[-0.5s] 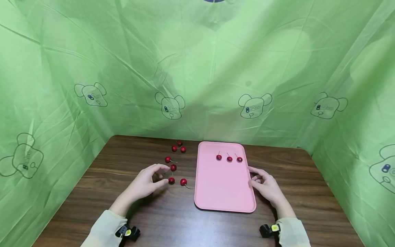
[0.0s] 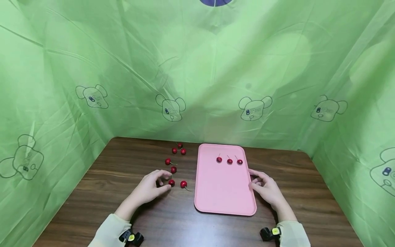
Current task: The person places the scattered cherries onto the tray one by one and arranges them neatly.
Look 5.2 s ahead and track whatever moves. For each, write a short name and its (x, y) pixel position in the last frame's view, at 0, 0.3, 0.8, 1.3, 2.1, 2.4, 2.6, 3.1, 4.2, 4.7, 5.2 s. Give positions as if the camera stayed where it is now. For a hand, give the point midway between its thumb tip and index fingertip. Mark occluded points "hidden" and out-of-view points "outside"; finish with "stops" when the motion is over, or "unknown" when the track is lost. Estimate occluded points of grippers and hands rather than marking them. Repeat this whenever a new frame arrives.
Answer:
red cherry: (172, 183) (172, 182) (172, 182) (172, 183) (172, 182) (172, 182) (172, 181) (170, 177) (198, 151) (205, 151) (209, 155)
left hand: (169, 183) (169, 184) (170, 185) (171, 185) (171, 185) (170, 185) (170, 184) (169, 181) (197, 152) (204, 152) (208, 156)

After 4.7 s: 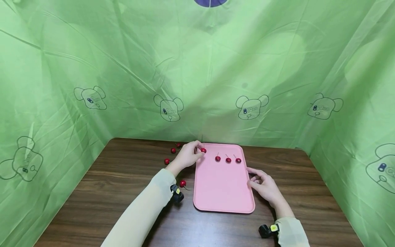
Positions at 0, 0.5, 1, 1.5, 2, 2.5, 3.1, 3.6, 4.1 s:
red cherry: (204, 150) (207, 154) (207, 156) stops
left hand: (203, 151) (207, 155) (207, 157) (206, 159) (207, 157) (201, 150) (179, 171) (181, 181) (181, 185)

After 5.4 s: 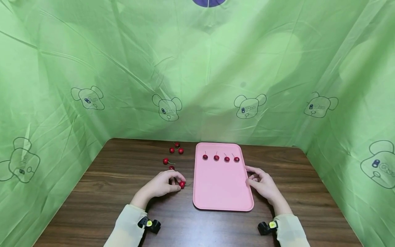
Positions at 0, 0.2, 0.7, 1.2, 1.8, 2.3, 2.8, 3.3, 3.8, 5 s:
red cherry: (182, 184) (182, 185) (182, 185) (182, 184) (182, 181) (183, 168) (190, 158) (199, 155) (211, 153) (238, 167)
left hand: (181, 187) (181, 188) (181, 188) (181, 188) (181, 184) (182, 172) (190, 161) (199, 157) (211, 154) (239, 170)

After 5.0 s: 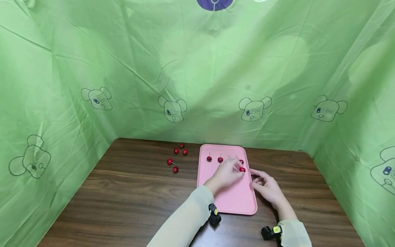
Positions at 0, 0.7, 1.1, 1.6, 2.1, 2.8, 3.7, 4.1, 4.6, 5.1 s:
red cherry: (242, 169) (243, 175) stops
left hand: (243, 173) (244, 178) (244, 180) (244, 176) (233, 165) (187, 156) (166, 162) (168, 161) (169, 164) (168, 165)

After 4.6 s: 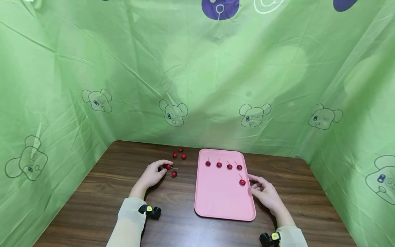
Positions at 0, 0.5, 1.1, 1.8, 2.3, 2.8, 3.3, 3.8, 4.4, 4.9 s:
red cherry: (168, 167) (168, 167) (169, 168) (168, 166) (167, 164) (171, 161) (187, 161) (216, 164) (230, 169) (233, 174)
left hand: (168, 168) (167, 168) (168, 169) (167, 168) (166, 166) (170, 163) (187, 164) (216, 166) (231, 172) (234, 177)

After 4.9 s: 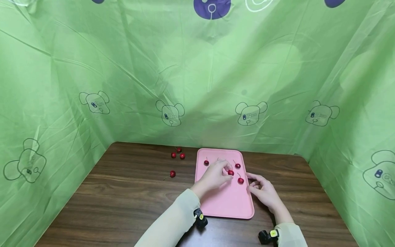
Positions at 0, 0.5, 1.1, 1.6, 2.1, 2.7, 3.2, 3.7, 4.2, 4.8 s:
left hand: (232, 176) (231, 181) (231, 182) (231, 183) (231, 182) (231, 173) (213, 163) (194, 159) (171, 159) (170, 172)

